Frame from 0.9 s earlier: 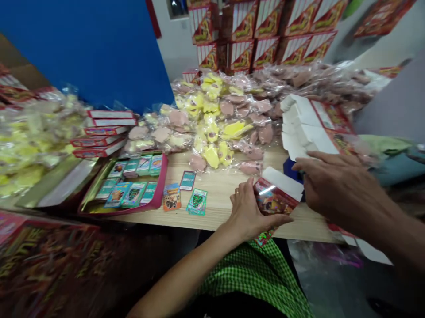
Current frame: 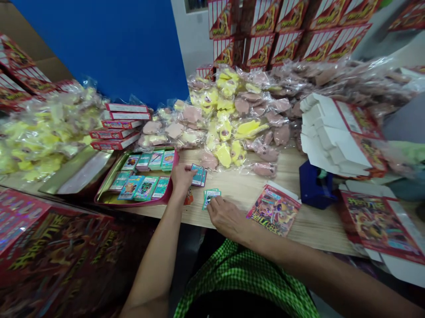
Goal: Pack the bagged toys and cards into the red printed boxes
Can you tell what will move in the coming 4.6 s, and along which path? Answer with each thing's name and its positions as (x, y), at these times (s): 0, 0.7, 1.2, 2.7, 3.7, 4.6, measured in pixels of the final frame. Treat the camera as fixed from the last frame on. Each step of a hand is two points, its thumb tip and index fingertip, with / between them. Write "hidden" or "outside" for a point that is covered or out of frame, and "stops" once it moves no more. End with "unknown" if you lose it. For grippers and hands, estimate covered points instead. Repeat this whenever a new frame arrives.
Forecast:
red printed box: (274, 210) (274, 210) (285, 218) (268, 191) (261, 194) (284, 191)
teal trading card: (197, 175) (248, 175) (316, 180) hidden hidden hidden
orange trading card: hidden (271, 170) (307, 168) hidden hidden hidden
left hand: (195, 171)/(194, 170) (244, 168)/(240, 174) (297, 199)/(271, 175) (248, 191)/(255, 189) (258, 201)/(269, 196) (284, 201)/(298, 197)
right hand: (216, 212)/(211, 212) (281, 166)/(282, 178) (312, 175)/(306, 179) (297, 194)/(294, 181) (296, 208)/(279, 206) unknown

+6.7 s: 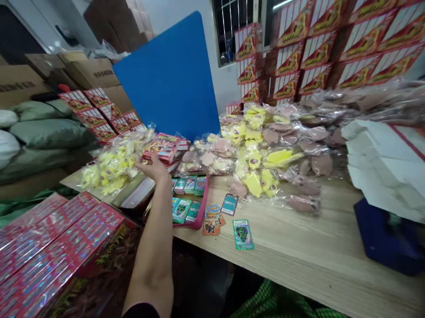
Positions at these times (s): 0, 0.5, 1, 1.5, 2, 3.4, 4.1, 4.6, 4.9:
red printed box: (161, 148) (171, 143) (184, 138) stops
red printed box: hidden hidden (289, 233) (314, 258) (317, 268) outside (329, 239) (321, 242) (323, 244)

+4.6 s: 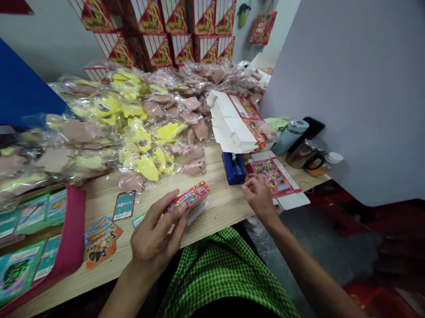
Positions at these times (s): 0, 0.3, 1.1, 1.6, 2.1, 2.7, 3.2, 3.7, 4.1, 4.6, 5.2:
red printed box: (190, 201) (192, 201) (190, 197) (190, 214) (212, 224) (192, 213) (197, 202) (206, 199) (202, 188) (191, 209) (191, 209)
bagged pink toy: (194, 167) (194, 167) (194, 167) (194, 167) (191, 167) (204, 172) (220, 174) (214, 183) hidden hidden hidden
teal trading card: (124, 205) (124, 205) (124, 205) (124, 205) (124, 205) (124, 205) (124, 205) (124, 205) (124, 205) (126, 200) (103, 206)
left hand: (184, 211)/(187, 206) (185, 214)/(188, 210) (191, 204)/(190, 201) (165, 204)/(162, 208) (209, 248)/(212, 219) (187, 177)/(188, 181) (204, 220)/(189, 188) (215, 217)/(184, 183) (213, 202)/(175, 177) (132, 203)/(121, 203) (92, 203)/(98, 203)
right hand: (243, 184)/(245, 190) (211, 209)/(203, 203) (192, 205)/(206, 170) (216, 182)/(210, 172) (194, 164)/(196, 162) (218, 171)/(217, 164) (223, 165)/(225, 165) (225, 174)/(214, 171) (195, 186)/(199, 192) (163, 260)/(148, 246) (146, 240)/(139, 245)

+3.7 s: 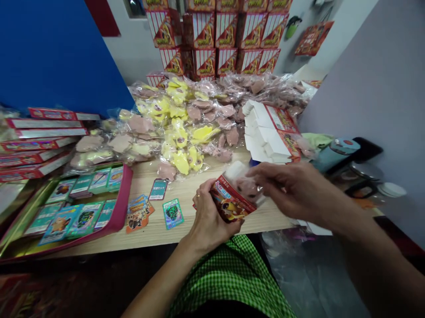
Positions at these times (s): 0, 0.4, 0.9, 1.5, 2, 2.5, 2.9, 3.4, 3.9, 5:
red printed box: (232, 200) (229, 190) (215, 206) (215, 206) (215, 206) (215, 206) (223, 213) (217, 195) (210, 187) (215, 186)
teal trading card: (158, 189) (158, 189) (159, 186) (144, 186) (130, 183) (209, 180) (228, 163) (222, 170) (211, 180) hidden
orange and blue trading card: hidden hidden hidden hidden hidden (216, 164) (236, 153) (225, 158) hidden hidden
left hand: (237, 219)/(215, 180) (237, 205)/(207, 174) (163, 190)/(155, 188) (138, 182)/(141, 183) (126, 178)/(125, 181) (208, 177)/(195, 167) (229, 196)/(212, 167) (210, 177)/(194, 157) (190, 181)/(190, 176) (203, 193)/(209, 185)
right hand: (259, 179)/(247, 175) (234, 183)/(234, 190) (181, 247)/(171, 230) (173, 224)/(166, 226) (178, 228)/(171, 227) (220, 169)/(215, 172) (239, 158)/(233, 153) (231, 164)/(223, 164) (234, 187)/(227, 177) (229, 187)/(225, 192)

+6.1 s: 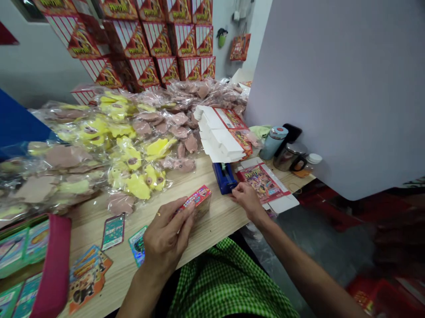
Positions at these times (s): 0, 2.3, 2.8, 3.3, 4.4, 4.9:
red printed box: (264, 183) hidden hidden (194, 244) (199, 254) (192, 251)

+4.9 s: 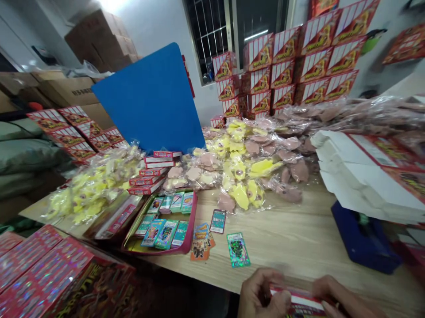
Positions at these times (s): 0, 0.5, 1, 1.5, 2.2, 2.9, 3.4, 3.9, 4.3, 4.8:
red printed box: (299, 302) outside outside (315, 243) (305, 239) (299, 239) (300, 237) (302, 239) (288, 237) (279, 227)

